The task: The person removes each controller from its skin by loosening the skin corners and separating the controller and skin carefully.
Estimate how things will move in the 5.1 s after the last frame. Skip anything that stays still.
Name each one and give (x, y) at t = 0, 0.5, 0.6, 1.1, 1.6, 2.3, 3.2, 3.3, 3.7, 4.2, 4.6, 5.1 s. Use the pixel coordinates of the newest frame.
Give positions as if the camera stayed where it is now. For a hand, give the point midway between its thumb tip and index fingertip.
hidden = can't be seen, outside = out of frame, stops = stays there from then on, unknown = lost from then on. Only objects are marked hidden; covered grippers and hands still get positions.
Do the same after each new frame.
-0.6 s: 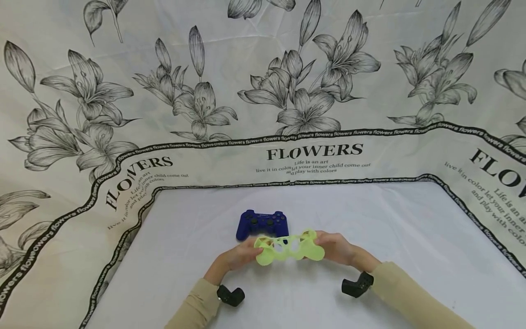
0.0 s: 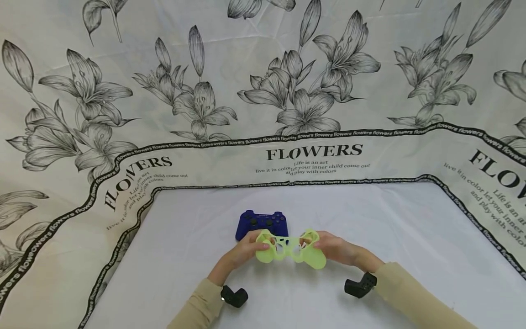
lime green controller skin: (290, 249) (295, 248) (295, 246) (295, 247) (297, 238) (306, 230) (324, 225) (325, 226) (331, 225) stops
left hand: (280, 244) (285, 250) (284, 248) (283, 244) (282, 235) (289, 231) (303, 226) (305, 225) (311, 223) (314, 224) (313, 227) (309, 225)
right hand: (314, 244) (315, 242) (314, 240) (319, 237) (324, 233) (336, 227) (354, 221) (355, 220) (361, 217) stops

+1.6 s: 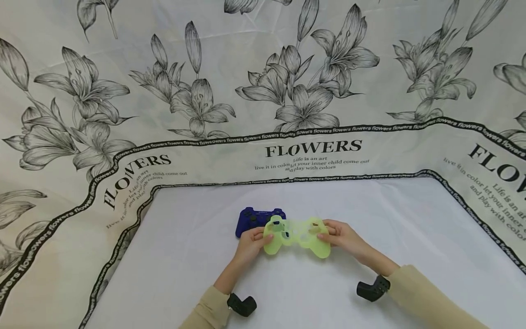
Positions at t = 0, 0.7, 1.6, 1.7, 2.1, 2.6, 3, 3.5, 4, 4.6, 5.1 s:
lime green controller skin: (297, 235) (305, 227) (323, 222) (324, 222) (330, 222) stops
left hand: (282, 232) (288, 228) (303, 223) (304, 221) (310, 220) (314, 221) (313, 223) (309, 222) (289, 221) (253, 217) (250, 221)
right hand: (323, 229) (335, 224) (354, 217) (355, 216) (360, 213) (363, 215) (362, 216) (361, 214) (342, 207) (312, 215) (296, 222)

